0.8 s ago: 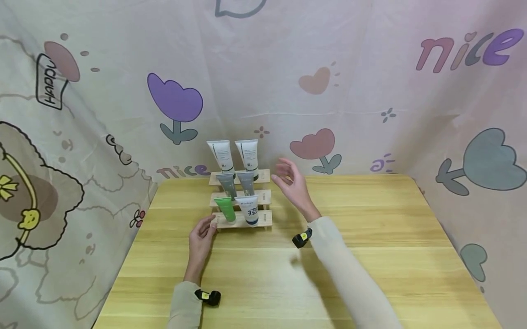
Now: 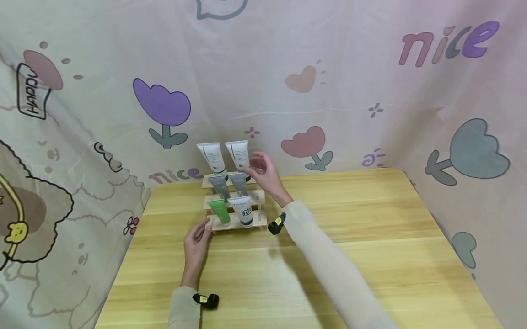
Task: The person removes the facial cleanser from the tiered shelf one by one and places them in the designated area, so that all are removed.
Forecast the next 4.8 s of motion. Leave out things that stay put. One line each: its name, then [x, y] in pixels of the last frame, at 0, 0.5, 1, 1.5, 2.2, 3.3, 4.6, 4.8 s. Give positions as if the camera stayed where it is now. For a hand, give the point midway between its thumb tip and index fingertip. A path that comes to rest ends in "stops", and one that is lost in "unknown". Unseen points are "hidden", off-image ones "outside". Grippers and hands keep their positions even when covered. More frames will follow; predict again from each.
white tube with green cap: [240, 159] [239, 158] [240, 159] [251, 154] [265, 159] [281, 180] [283, 193] [283, 193]
right hand: [243, 161] [238, 164] [239, 164] [248, 158] [265, 160] [281, 180] [279, 189] [281, 190]

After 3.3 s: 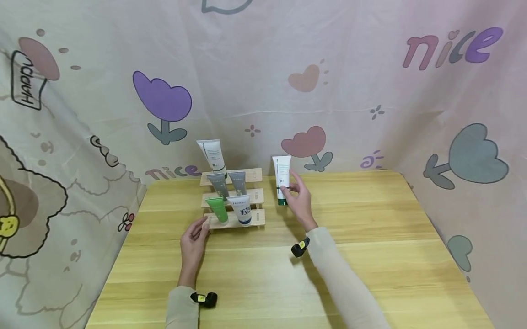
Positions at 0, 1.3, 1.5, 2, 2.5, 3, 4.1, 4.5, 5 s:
white tube with green cap: [282, 179] [283, 193] stops
right hand: [281, 179] [278, 189] [280, 190] [281, 189] [281, 181] [270, 168] [220, 145] [209, 144] [208, 151]

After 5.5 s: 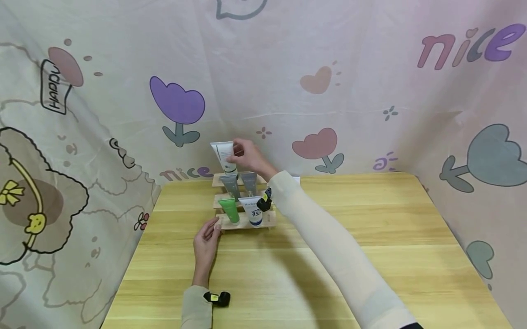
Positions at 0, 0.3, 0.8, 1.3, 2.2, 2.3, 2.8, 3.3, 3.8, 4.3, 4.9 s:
white tube with green cap: [226, 159] [228, 155] [240, 141] [267, 136] [300, 167] [301, 169] [308, 178] [315, 182] [319, 188] [316, 193] [315, 193]
right hand: [221, 154] [223, 150] [236, 131] [266, 125] [301, 153] [301, 156] [308, 166] [314, 173] [318, 181] [312, 186] [312, 186]

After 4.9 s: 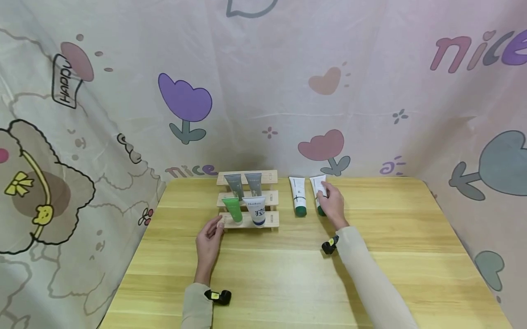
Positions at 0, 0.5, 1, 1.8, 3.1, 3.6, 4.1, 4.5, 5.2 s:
gray tube with white cap: [254, 186] [254, 186] [254, 186] [254, 186] [254, 186] [257, 184] [267, 182] [277, 186] [301, 194]
right hand: [317, 187] [320, 188] [315, 182] [277, 178] [249, 189] [252, 187] [262, 184] [274, 184] [300, 189]

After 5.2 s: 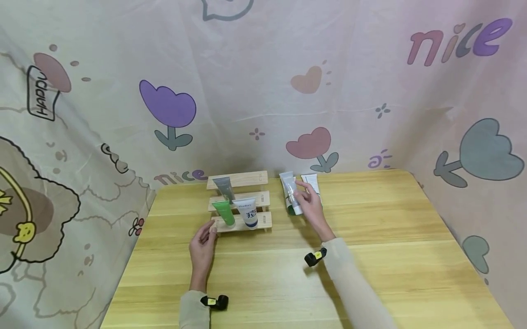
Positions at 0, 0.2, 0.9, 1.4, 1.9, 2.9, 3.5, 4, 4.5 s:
gray tube with white cap: [291, 193] [299, 192] [323, 184] [327, 189] [326, 190] [335, 189] stops
right hand: [291, 188] [298, 190] [325, 183] [328, 186] [327, 187] [335, 188] [338, 187] [311, 178] [275, 175]

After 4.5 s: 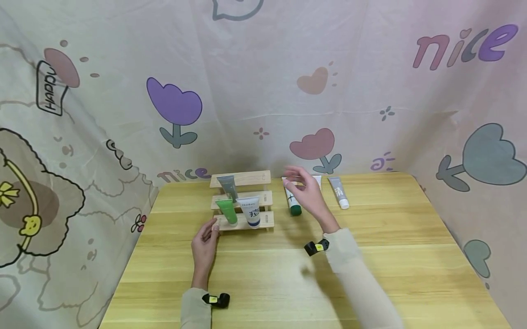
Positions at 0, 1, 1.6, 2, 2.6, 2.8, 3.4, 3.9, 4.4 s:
gray tube with white cap: [228, 187] [228, 187] [228, 188] [233, 184] [257, 170] [265, 178] [288, 204] [300, 216] [302, 222]
right hand: [279, 175] [228, 181] [223, 184] [227, 181] [253, 161] [260, 165] [282, 189] [296, 207] [302, 217]

